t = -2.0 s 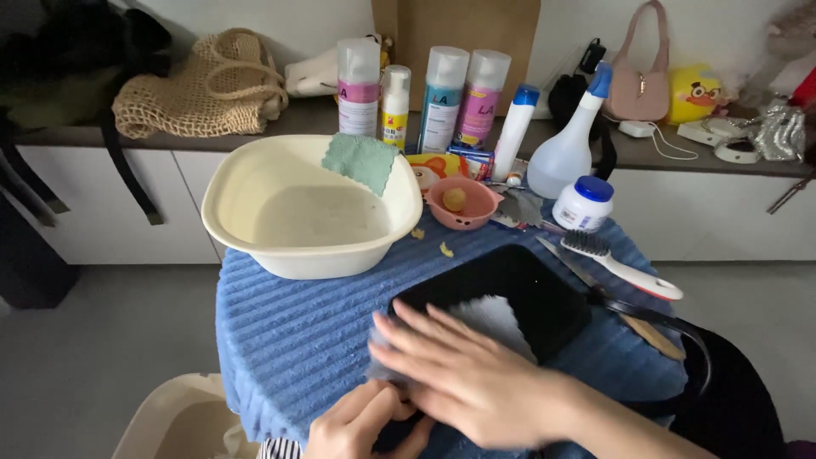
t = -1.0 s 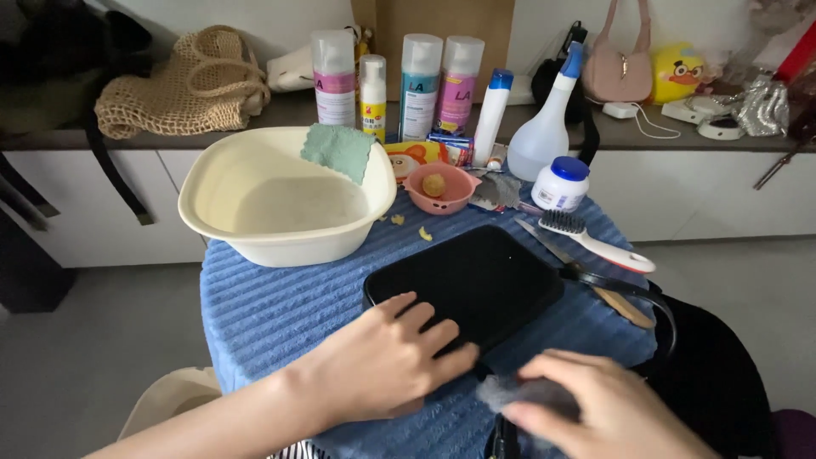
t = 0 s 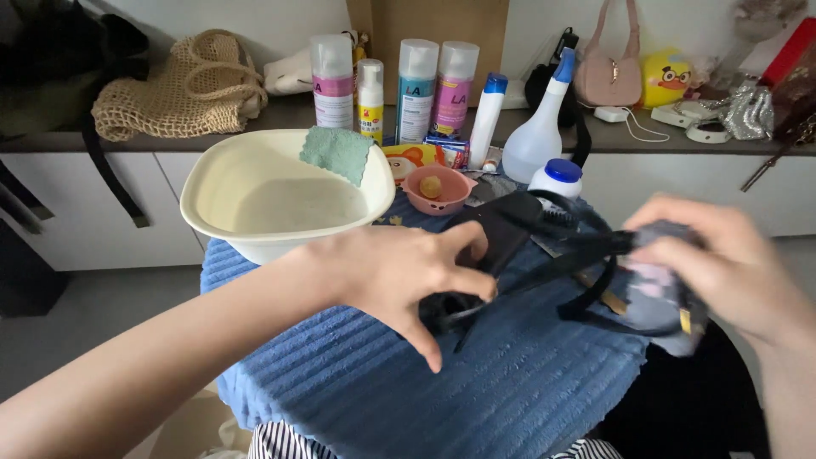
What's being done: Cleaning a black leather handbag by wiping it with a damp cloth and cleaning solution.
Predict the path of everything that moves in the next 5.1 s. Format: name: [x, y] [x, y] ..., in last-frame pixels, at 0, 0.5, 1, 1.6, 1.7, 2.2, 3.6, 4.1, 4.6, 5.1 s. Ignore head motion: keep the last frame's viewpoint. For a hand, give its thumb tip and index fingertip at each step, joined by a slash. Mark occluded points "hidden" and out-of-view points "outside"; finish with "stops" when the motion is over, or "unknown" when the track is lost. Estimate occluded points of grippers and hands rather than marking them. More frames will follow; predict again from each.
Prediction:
black leather handbag: [491, 255] [482, 247] [490, 275] [496, 295] [488, 292] [475, 318] [504, 260] [510, 260] [449, 265] [444, 285]
gray and pink cloth: [663, 287] [599, 258] [582, 275] [560, 297] [561, 292] [549, 305] [465, 302] [472, 299] [476, 305] [489, 288]
left hand: [444, 372]/[489, 300] [471, 283]/[469, 261] [488, 225]/[462, 243] [469, 326]/[407, 320] [470, 377]/[421, 324] [439, 373]/[486, 326] [424, 314]/[432, 271] [437, 328]/[443, 271] [431, 348]/[453, 293] [416, 323]/[449, 289]
right hand: [638, 252]/[626, 257] [540, 286]/[591, 217] [428, 375]/[539, 267] [532, 357]/[546, 301] [543, 373]/[543, 308] [557, 392]/[533, 314] unknown

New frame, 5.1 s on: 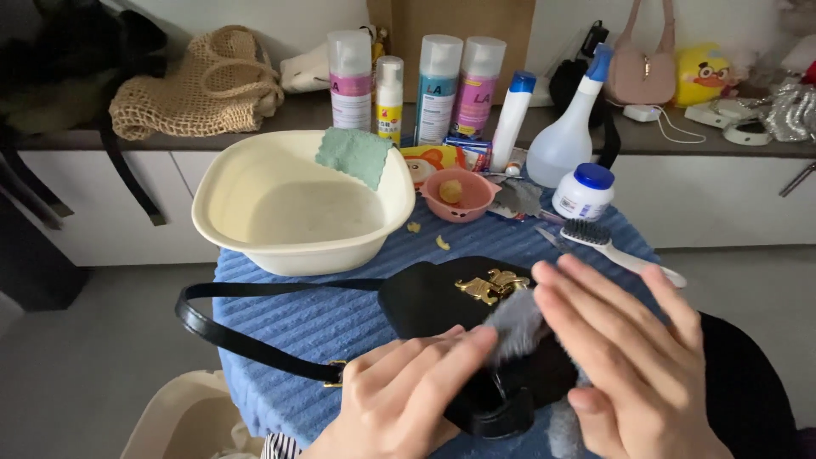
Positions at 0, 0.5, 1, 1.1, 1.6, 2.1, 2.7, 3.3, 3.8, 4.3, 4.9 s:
black leather handbag: [472, 325] [497, 330] [526, 340] [551, 348] [573, 350] [526, 302] [508, 308] [483, 349] [497, 339] [494, 355] [460, 370]
gray and pink cloth: [525, 334] [535, 330] [600, 342] [635, 336] [617, 348] [470, 361] [434, 348] [501, 311] [598, 281] [603, 273] [493, 302]
left hand: [440, 366]/[478, 331] [442, 388]/[487, 334] [493, 421]/[519, 357] [514, 397]/[541, 342] [579, 401]/[563, 297] [433, 387]/[428, 308] [410, 373]/[419, 360] [418, 370]/[426, 367] [422, 369]/[421, 363] [430, 402]/[435, 400] [401, 408]/[418, 391]
right hand: [580, 395]/[536, 288] [588, 418]/[558, 344] [636, 323]/[583, 315] [675, 293]/[618, 306] [666, 315]/[639, 302] [510, 339]/[509, 322] [484, 356]/[447, 328] [545, 353]/[511, 303] [581, 261]/[569, 264] [613, 272]/[595, 269] [492, 311]/[462, 281]

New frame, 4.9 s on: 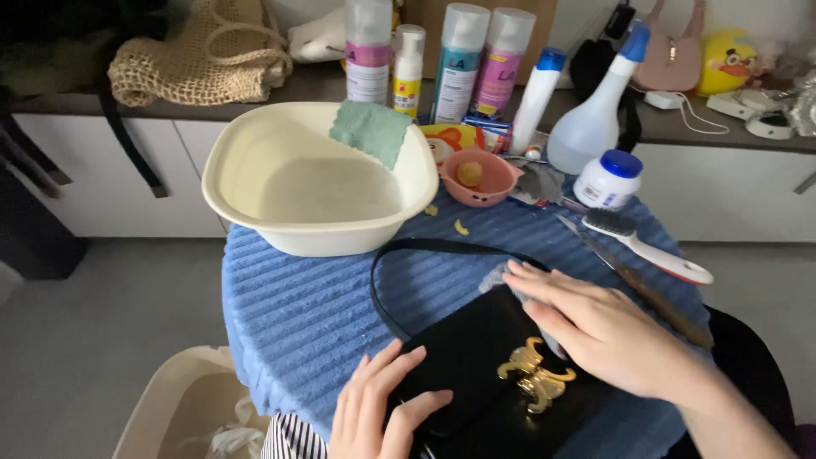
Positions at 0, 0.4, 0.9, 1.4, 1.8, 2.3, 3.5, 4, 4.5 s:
black leather handbag: [497, 376] [499, 348] [501, 337] [489, 374] [477, 373] [507, 368] [485, 342] [466, 365] [486, 331]
gray and pink cloth: [525, 300] [394, 387] [407, 338] [545, 392] [480, 330] [566, 280] [459, 339] [507, 288] [403, 324]
left hand: [435, 417]/[448, 395] [380, 435]/[391, 408] [390, 423]/[404, 395] [416, 411]/[428, 403] [402, 408]/[425, 391] [410, 434]/[403, 374] [388, 289]/[360, 331] [375, 286]/[345, 329] [373, 286]/[380, 326]
right hand: [524, 311]/[490, 276] outside/[407, 425] [456, 398]/[420, 369] [638, 425]/[581, 403] [537, 395]/[494, 357] [574, 304]/[559, 292] [430, 428]/[429, 372] [489, 325]/[495, 287] [397, 435]/[361, 352]

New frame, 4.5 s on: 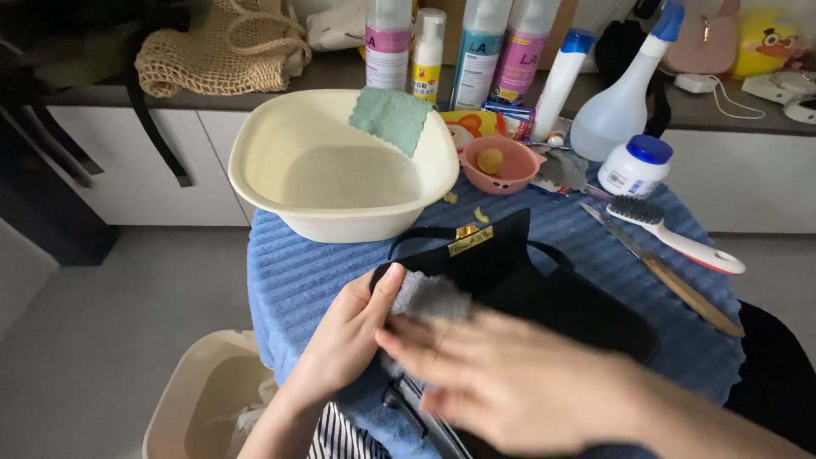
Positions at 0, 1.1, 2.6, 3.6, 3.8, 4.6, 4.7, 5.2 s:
black leather handbag: [510, 312] [496, 351] [537, 289] [556, 240] [565, 236] [613, 269] [618, 272] [648, 302]
gray and pink cloth: [427, 303] [488, 285] [608, 216] [579, 264] [583, 274] [614, 332] [618, 339] [635, 371]
left hand: [397, 267]/[404, 306] [410, 248]/[393, 287] [473, 215]/[457, 254] [489, 196]/[512, 180] [510, 253]/[500, 172] [524, 320]/[530, 209] [522, 336]/[532, 219] [526, 342]/[545, 235]
right hand: [422, 410]/[386, 331] [549, 296]/[499, 293] [598, 243]/[598, 233] [525, 301]/[568, 270] [539, 308]/[567, 283] outside/[583, 401] outside/[552, 405] [613, 409]/[673, 410]

